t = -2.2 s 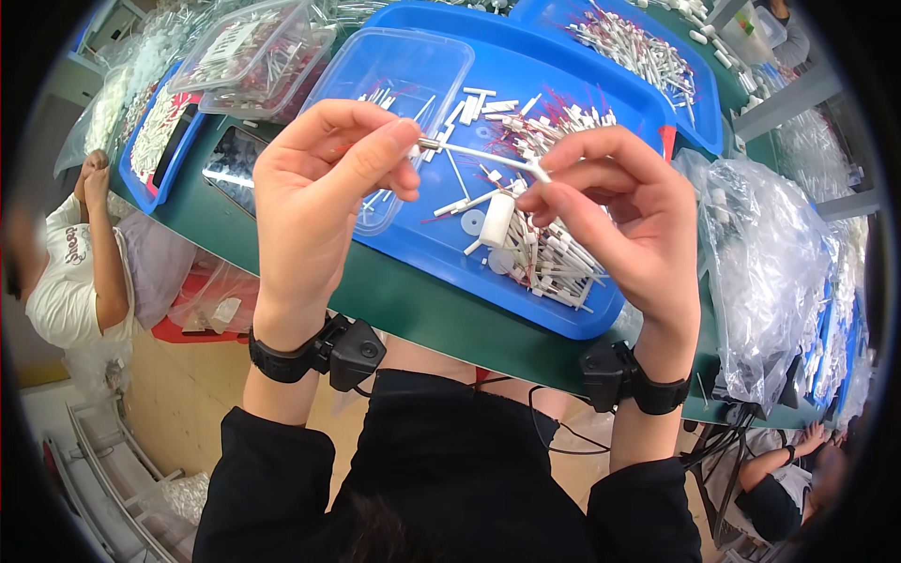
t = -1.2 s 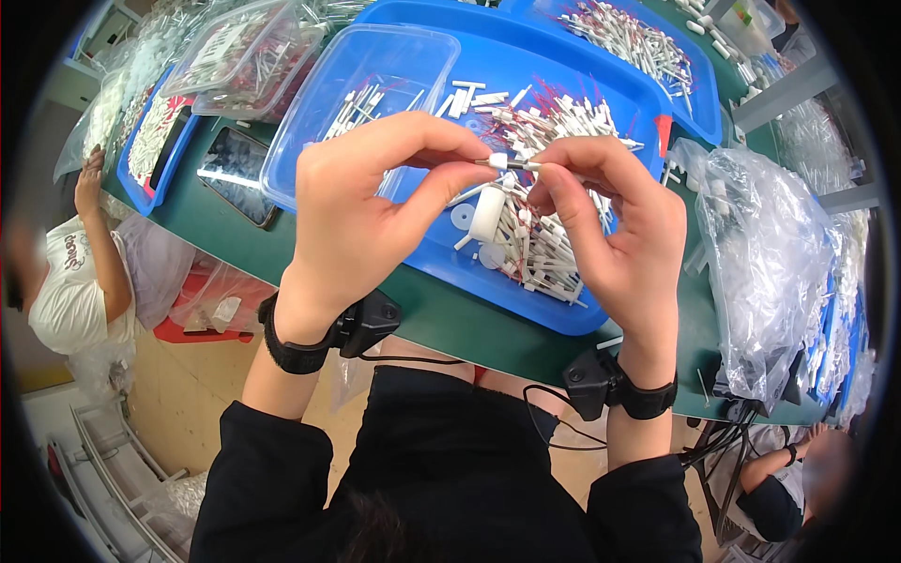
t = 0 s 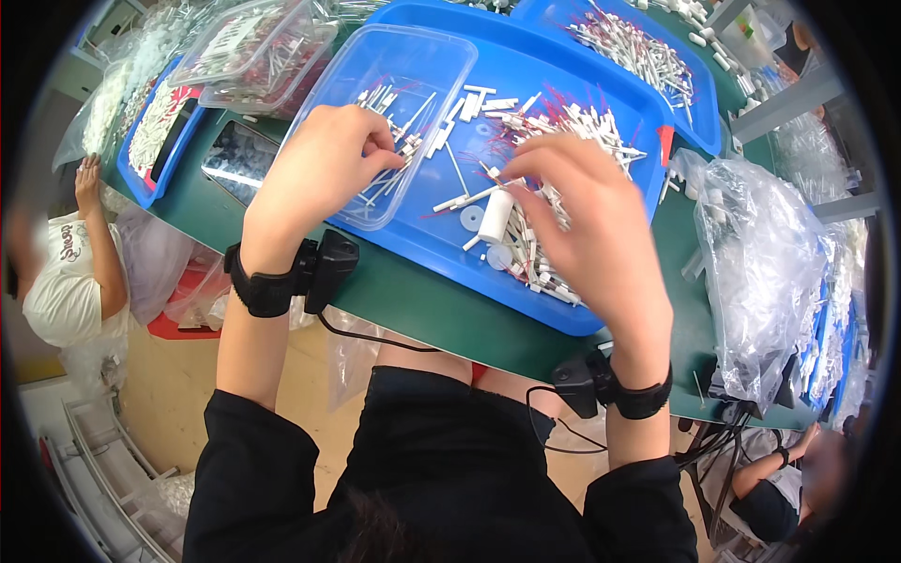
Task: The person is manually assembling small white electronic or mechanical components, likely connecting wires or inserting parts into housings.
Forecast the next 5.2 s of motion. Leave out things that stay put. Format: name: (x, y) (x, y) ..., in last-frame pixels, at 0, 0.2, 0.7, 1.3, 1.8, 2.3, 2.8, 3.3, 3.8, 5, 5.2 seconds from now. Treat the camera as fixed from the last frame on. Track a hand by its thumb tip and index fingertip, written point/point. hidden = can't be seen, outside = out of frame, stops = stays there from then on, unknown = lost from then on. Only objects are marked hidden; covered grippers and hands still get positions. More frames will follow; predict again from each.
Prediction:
thin white rod with red wire: hidden hidden (378, 112) (476, 147) (514, 182) (503, 196) hidden hidden hidden hidden hidden
short white sleeve: (449, 204) (449, 204) (457, 205) (545, 182) (543, 187) hidden hidden hidden hidden hidden hidden
thin white rod with red wire: hidden hidden hidden hidden hidden hidden hidden (399, 116) (418, 121) (490, 143) (495, 144)
short white sleeve: hidden hidden (415, 210) (415, 210) (415, 210) (415, 210) (415, 210) (446, 179) (488, 138) (545, 166) (563, 166)
left hand: (387, 155)/(382, 149) (396, 164)/(386, 159) (382, 117)/(386, 81) (482, 149)/(473, 129) (490, 184)/(493, 165) (476, 226)/(496, 182) (395, 157)/(397, 140) (394, 127)/(398, 104) (383, 95)/(374, 88) (456, 124)/(435, 111) (454, 124)/(436, 111)
right hand: (530, 182)/(540, 164) (474, 220)/(470, 198) (488, 237)/(476, 222) (554, 200)/(549, 173) (546, 191)/(555, 180) (530, 211)/(521, 172) (454, 229)/(442, 216) (441, 214)/(439, 203) (494, 157)/(492, 125) (544, 180)/(543, 155) (561, 181)/(561, 156)

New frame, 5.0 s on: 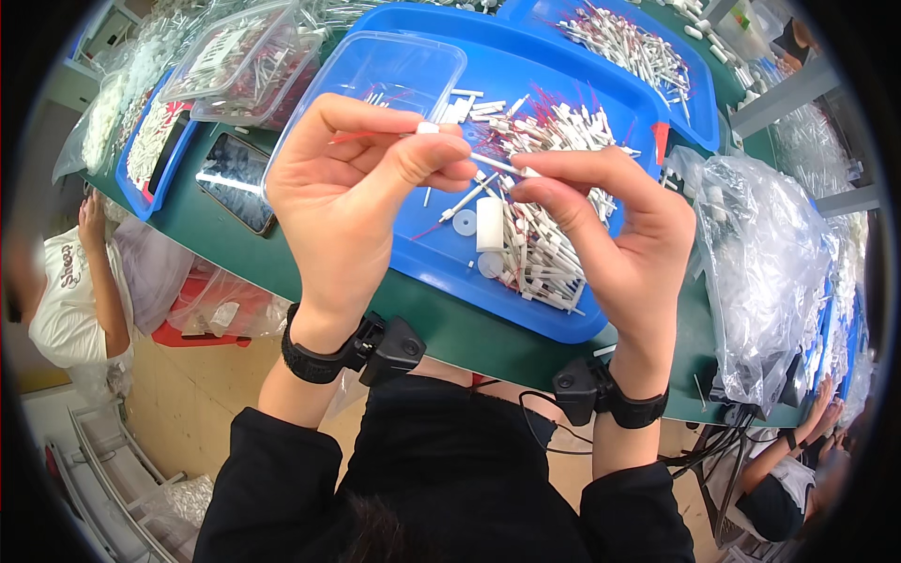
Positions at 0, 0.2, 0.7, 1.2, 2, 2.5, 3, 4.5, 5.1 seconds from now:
thin white rod with red wire: (469, 152) (473, 153) (467, 157) (474, 173) (477, 223) hidden hidden hidden hidden
short white sleeve: (529, 173) (548, 173) (544, 180) (517, 189) (496, 224) hidden hidden hidden hidden
thin white rod with red wire: hidden hidden hidden hidden hidden hidden (365, 140) (506, 171) (499, 182)
short white sleeve: hidden hidden hidden hidden hidden hidden hidden (574, 171) (559, 185)
left hand: (432, 133)/(409, 121) (429, 134)/(410, 122) (423, 139)/(401, 129) (447, 164)/(424, 149) (452, 221)/(469, 198) (367, 144)/(374, 119) (367, 149)/(364, 137) (430, 181)/(461, 156) (431, 183)/(462, 165)
right hand: (530, 188)/(527, 162) (548, 187)/(546, 161) (538, 196)/(531, 170) (527, 198)/(523, 176) (503, 224)/(489, 173) (516, 150)/(508, 130) (466, 146)/(460, 148) (583, 184)/(565, 157) (570, 195)/(556, 171)

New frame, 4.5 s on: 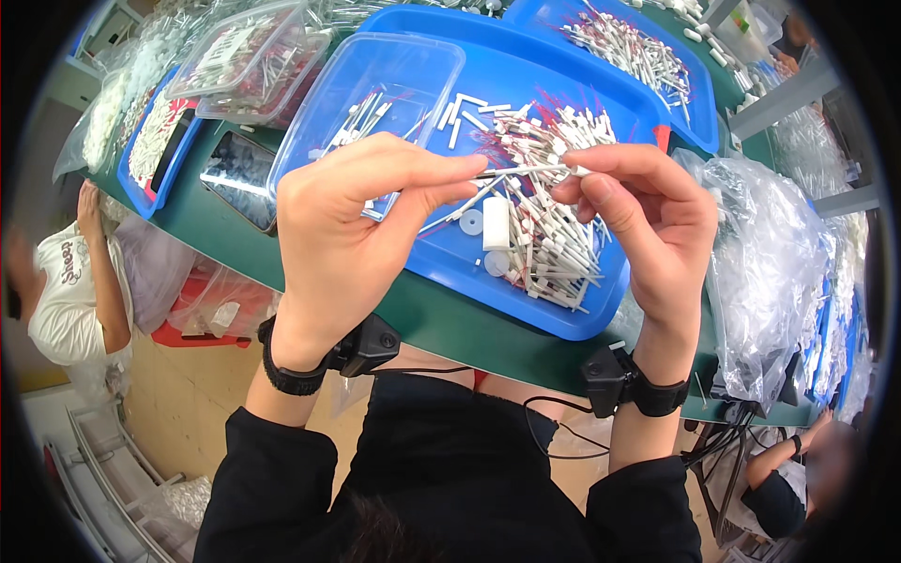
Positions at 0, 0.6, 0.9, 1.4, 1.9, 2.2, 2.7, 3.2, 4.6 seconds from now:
thin white rod with red wire: (514, 170) (507, 180) (503, 191) (505, 206) (581, 154) hidden hidden hidden hidden
short white sleeve: (579, 170) (565, 183) (534, 190) (520, 209) (598, 169) hidden hidden hidden hidden
thin white rod with red wire: hidden hidden hidden hidden hidden hidden (379, 122) (457, 146) (505, 203)
short white sleeve: hidden hidden hidden hidden (415, 191) (415, 191) (461, 171) (544, 140) (525, 202)
left hand: (440, 179)/(471, 155) (442, 180)/(472, 164) (458, 184)/(484, 178) (469, 194)/(493, 196) (359, 103)/(369, 103) (381, 155)/(379, 142) (383, 133)/(377, 126) (421, 159)/(424, 133) (491, 206)/(488, 186)
right hand: (587, 183)/(570, 157) (574, 193)/(561, 171) (551, 197)/(552, 183) (540, 216)/(543, 201) (580, 179)/(585, 139) (517, 176)/(513, 152) (428, 196)/(429, 194) (554, 164)/(538, 129) (533, 206)/(536, 194)

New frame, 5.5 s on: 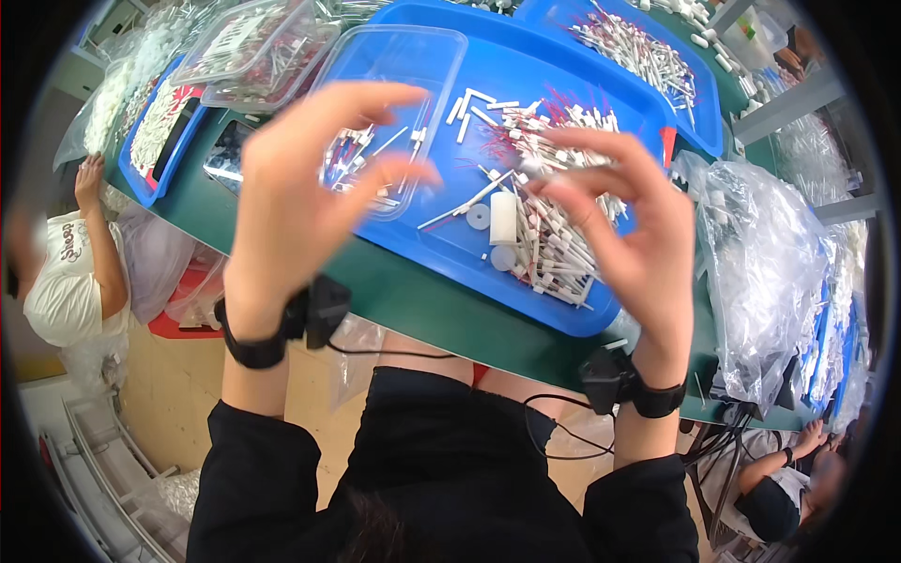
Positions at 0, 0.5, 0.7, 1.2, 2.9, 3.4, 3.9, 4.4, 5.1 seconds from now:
thin white rod with red wire: hidden hidden (360, 123) (506, 184) (494, 184) hidden hidden hidden hidden
short white sleeve: hidden hidden hidden (572, 164) (512, 197) hidden hidden hidden hidden
thin white rod with red wire: hidden hidden hidden hidden hidden hidden hidden (383, 72) (532, 167)
short white sleeve: hidden hidden hidden hidden hidden hidden hidden (490, 34) (576, 162)
left hand: (423, 162)/(411, 99) (363, 153)/(363, 145) (367, 129)/(362, 118) (452, 183)/(459, 163) (450, 197)/(448, 159) (349, 140)/(349, 124) (369, 140)/(353, 124) (372, 112)/(363, 106) (479, 181)/(506, 156)
right hand: (549, 194)/(557, 140) (477, 134)/(469, 133) (456, 123)/(450, 122) (568, 169)/(557, 136) (500, 215)/(513, 189) (533, 142)/(548, 130) (473, 107)/(466, 103) (494, 41)/(504, 33) (584, 173)/(566, 150)

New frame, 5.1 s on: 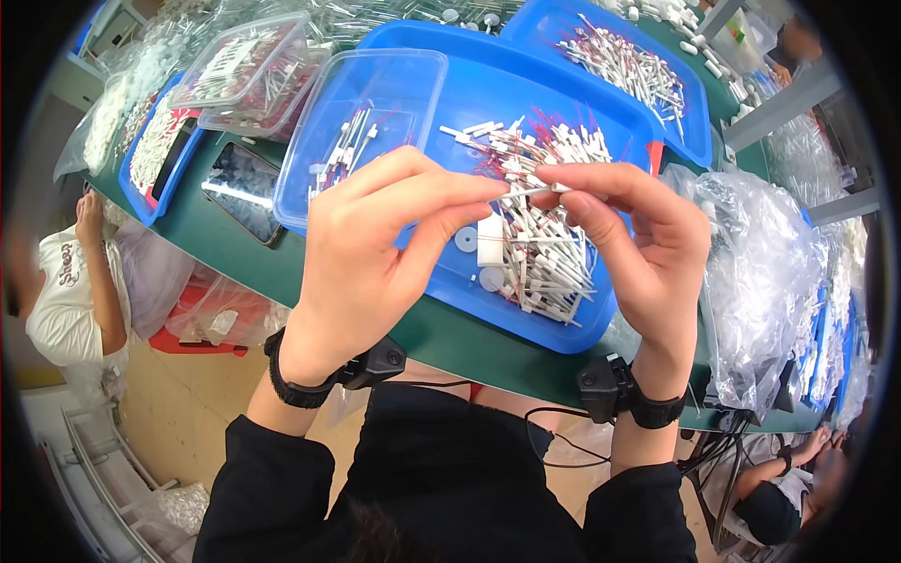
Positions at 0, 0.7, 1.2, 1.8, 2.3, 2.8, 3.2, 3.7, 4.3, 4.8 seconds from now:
thin white rod with red wire: (518, 193) (529, 204) (511, 205) (501, 235) (488, 224) (470, 173) (561, 170) hidden hidden hidden
short white sleeve: (560, 187) (576, 203) (555, 208) (536, 216) (518, 223) (501, 196) hidden hidden hidden hidden
thin white rod with red wire: hidden hidden hidden hidden hidden hidden hidden (394, 135) (403, 123) (449, 173)
left hand: (469, 207)/(493, 183) (444, 209)/(491, 191) (455, 206)/(486, 184) (465, 223)/(485, 214) (449, 224)/(472, 200) (442, 189)/(438, 157) (353, 134)/(349, 130) (371, 143)/(369, 141) (395, 124)/(410, 98) (429, 168)/(440, 159)
right hand: (568, 197)/(550, 176) (581, 213)/(564, 189) (554, 216)/(550, 200) (529, 240)/(526, 221) (537, 230)/(534, 212) (510, 218)/(507, 201) (590, 178)/(601, 174) (489, 117)/(491, 116) (475, 118)/(467, 117) (598, 134)/(565, 109)

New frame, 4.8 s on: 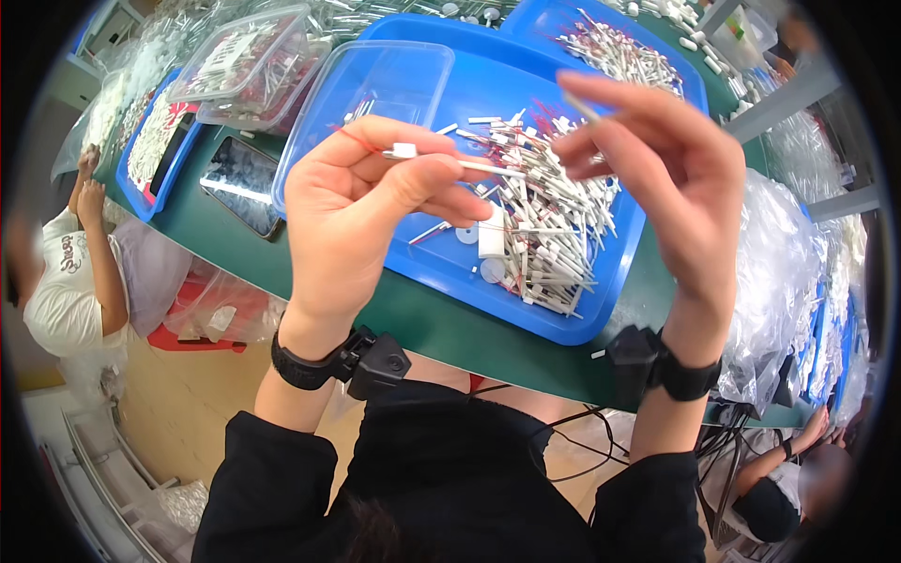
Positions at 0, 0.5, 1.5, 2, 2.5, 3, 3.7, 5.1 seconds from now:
thin white rod with red wire: (453, 162) (501, 165) (514, 196) (516, 214) (522, 182) hidden hidden hidden
short white sleeve: (581, 108) (594, 183) (541, 196) (535, 217) hidden hidden hidden hidden
thin white rod with red wire: hidden hidden hidden hidden hidden (382, 154) (367, 119) (512, 212)
short white sleeve: (486, 120) (486, 120) (486, 120) (486, 120) (486, 120) (486, 120) (520, 52) (535, 212)
left hand: (433, 157)/(444, 148) (474, 156)/(477, 151) (471, 191)/(490, 168) (476, 207)/(496, 192) (492, 216)/(495, 180) (373, 159)/(374, 145) (373, 138)/(367, 125) (477, 204)/(491, 198)
right hand: (605, 124)/(571, 99) (590, 191)/(572, 158) (554, 200)/(552, 188) (536, 222)/(542, 202) (525, 198)/(537, 178) (501, 111)/(502, 101) (529, 63)/(532, 60) (540, 217)/(542, 194)

